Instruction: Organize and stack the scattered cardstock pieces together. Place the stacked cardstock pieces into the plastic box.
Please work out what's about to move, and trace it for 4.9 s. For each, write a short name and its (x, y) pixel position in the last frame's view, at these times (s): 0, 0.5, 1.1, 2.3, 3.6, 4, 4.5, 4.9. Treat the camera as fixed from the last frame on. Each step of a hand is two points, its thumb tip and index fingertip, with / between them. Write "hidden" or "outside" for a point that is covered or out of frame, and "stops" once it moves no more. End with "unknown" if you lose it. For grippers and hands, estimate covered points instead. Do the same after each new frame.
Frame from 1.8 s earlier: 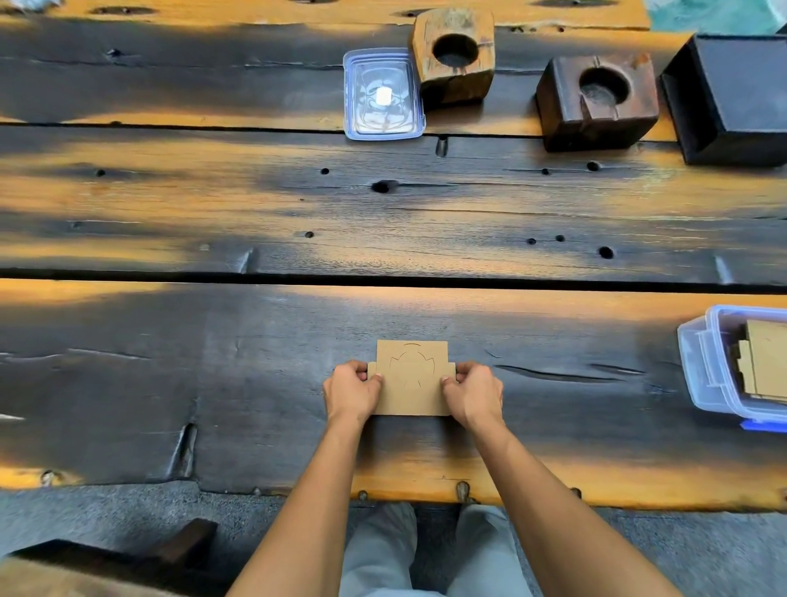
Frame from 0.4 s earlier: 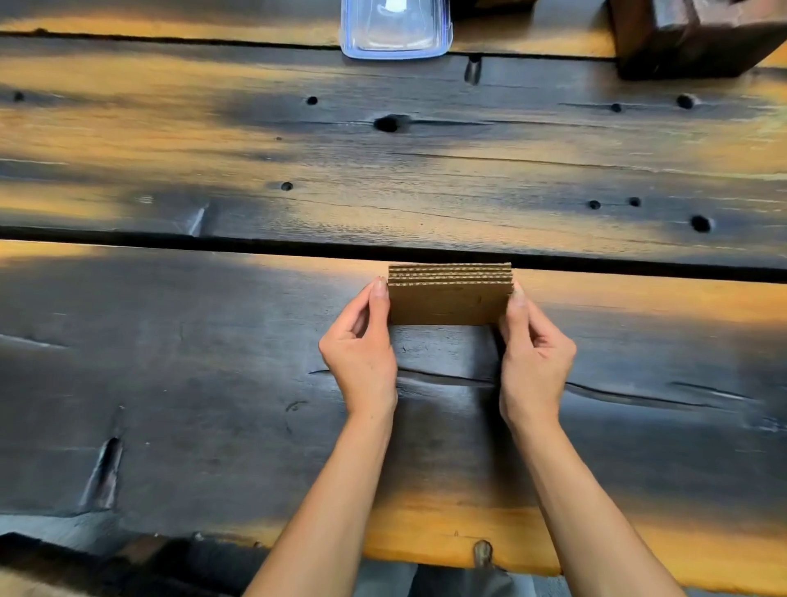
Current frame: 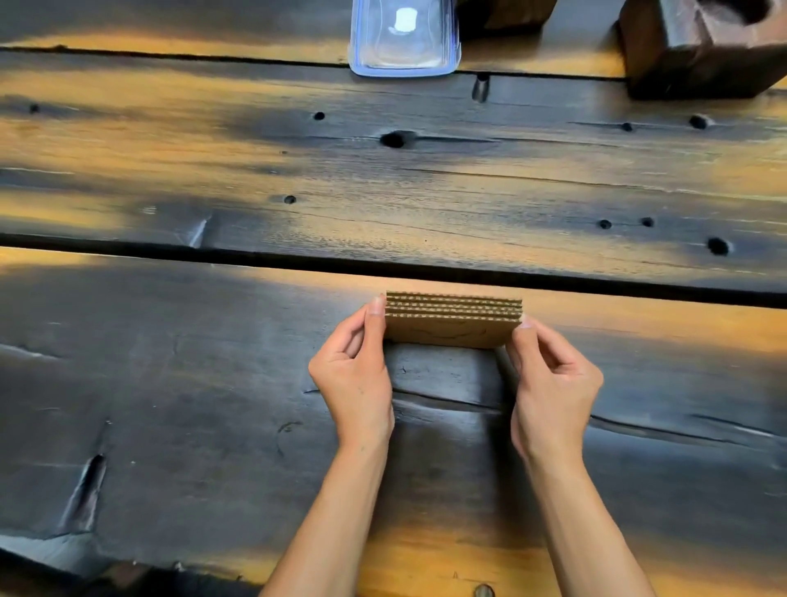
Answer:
stack of brown cardstock pieces: (453, 320) (452, 319) (449, 320) outside outside outside outside outside
left hand: (376, 308)/(377, 298) (376, 309)/(372, 294) (390, 332)/(378, 299) (779, 445)/(755, 395) outside outside outside outside
right hand: (520, 324)/(519, 311) (520, 313)/(519, 299) (517, 324)/(519, 302) outside outside outside outside outside

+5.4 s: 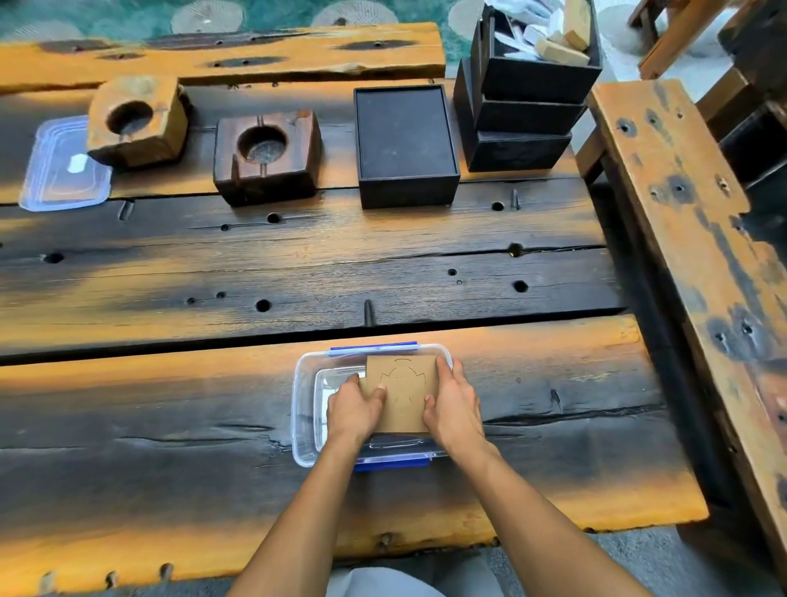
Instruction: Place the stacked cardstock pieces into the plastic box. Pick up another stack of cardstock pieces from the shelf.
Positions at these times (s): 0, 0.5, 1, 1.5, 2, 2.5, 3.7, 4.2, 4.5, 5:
left hand: (381, 384)/(366, 384) (374, 360)/(346, 312) (378, 322)/(348, 261) (522, 385)/(519, 309) outside/(763, 593) outside unknown
right hand: (433, 395)/(440, 358) (383, 361)/(405, 315) (396, 322)/(435, 272) (543, 392)/(607, 360) outside outside unknown

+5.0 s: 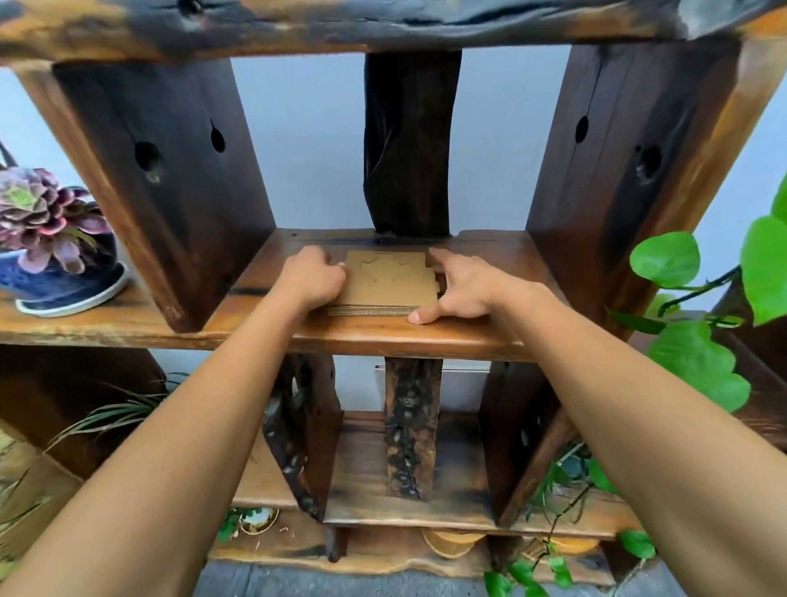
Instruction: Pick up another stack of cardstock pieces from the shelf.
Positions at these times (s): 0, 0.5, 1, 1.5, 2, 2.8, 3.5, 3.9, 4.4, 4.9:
stack of brown cardstock pieces: (386, 282) (386, 277) (385, 248) (391, 252) (388, 253) (385, 254) (383, 253) (384, 256) (386, 292) (412, 408)
left hand: (342, 262)/(328, 259) (353, 272)/(339, 259) (352, 249)/(339, 227) (325, 231)/(337, 232) (324, 233)/(341, 230) (347, 254)/(334, 232) (343, 262)/(327, 233) (329, 264)/(325, 239) (339, 290)/(343, 287) (361, 407)/(356, 384)
right hand: (408, 319)/(428, 251) (407, 318)/(430, 256) (408, 242)/(435, 227) (439, 234)/(422, 234) (438, 236)/(411, 237) (442, 239)/(431, 233) (435, 257)/(437, 230) (440, 260)/(438, 238) (446, 289)/(427, 285) (445, 433)/(476, 418)

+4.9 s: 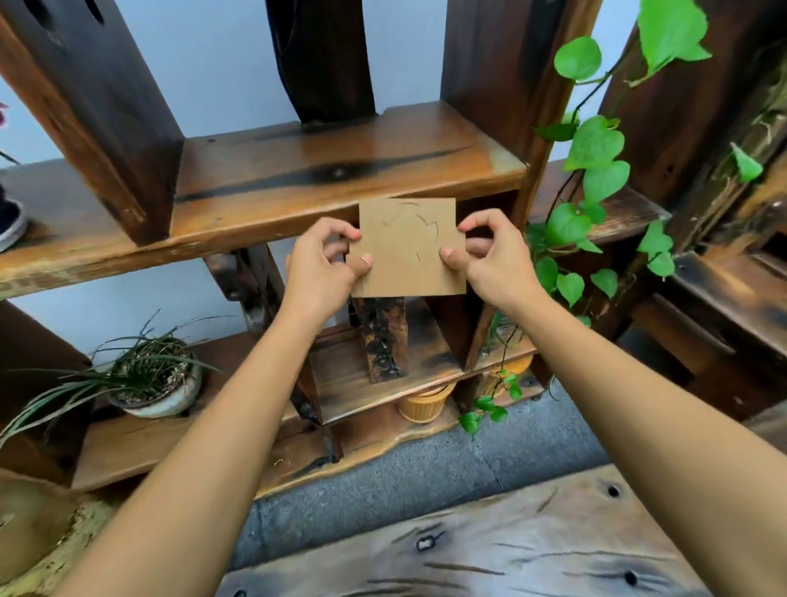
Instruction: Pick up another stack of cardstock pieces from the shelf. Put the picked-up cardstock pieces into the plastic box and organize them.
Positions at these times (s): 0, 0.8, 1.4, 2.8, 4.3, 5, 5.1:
stack of brown cardstock pieces: (408, 246) (527, 410) outside hidden hidden hidden hidden
left hand: (365, 259)/(354, 241) (487, 411)/(485, 384) outside/(735, 580) unknown
right hand: (442, 254)/(463, 234) (556, 428)/(563, 416) outside unknown

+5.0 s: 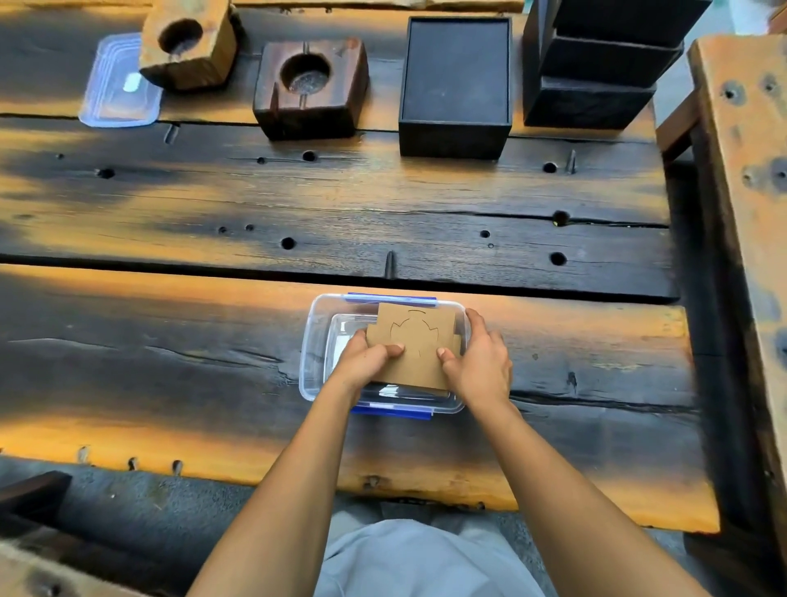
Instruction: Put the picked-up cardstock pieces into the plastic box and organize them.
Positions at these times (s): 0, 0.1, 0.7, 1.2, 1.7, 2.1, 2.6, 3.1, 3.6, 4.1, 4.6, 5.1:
stack of brown cardstock pieces: (414, 346) (414, 345) (415, 344) (395, 350) (379, 358) (388, 352) (390, 360) (387, 359) (389, 358) (390, 358) (386, 346) (389, 349)
left hand: (400, 347)/(386, 334) (398, 342)/(376, 326) (411, 353)/(382, 333) (389, 361)/(379, 341) (361, 375)/(355, 320) (373, 374)/(359, 313) (378, 369)/(362, 306) (374, 364)/(357, 309) (373, 361)/(360, 313) (373, 363)/(359, 313) (360, 378)/(355, 316) (366, 369)/(352, 341)
right hand: (440, 349)/(466, 312) (441, 349)/(468, 311) (446, 347)/(473, 312) (426, 351)/(453, 310) (399, 382)/(419, 313) (395, 371)/(418, 307) (397, 369)/(418, 315) (403, 371)/(415, 320) (405, 370)/(421, 319) (404, 368)/(420, 322) (395, 379)/(414, 315) (405, 375)/(430, 351)

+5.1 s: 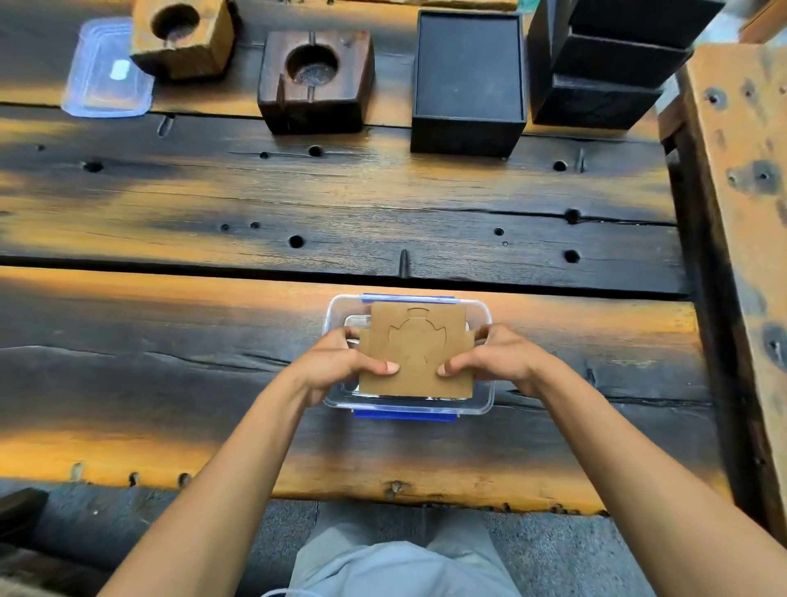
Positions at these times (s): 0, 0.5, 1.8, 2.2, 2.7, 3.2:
stack of brown cardstock pieces: (417, 350) (416, 349) (427, 347) (436, 345) stops
left hand: (395, 371)/(375, 342) (401, 370)/(388, 353) (411, 363)/(397, 337) (419, 360)/(412, 338) (426, 359)/(405, 341) (434, 350)/(401, 296)
right hand: (440, 375)/(457, 350) (428, 364)/(429, 360) (454, 355)/(501, 320) (464, 354)/(502, 320) (465, 351)/(504, 318) (450, 353)/(472, 310)

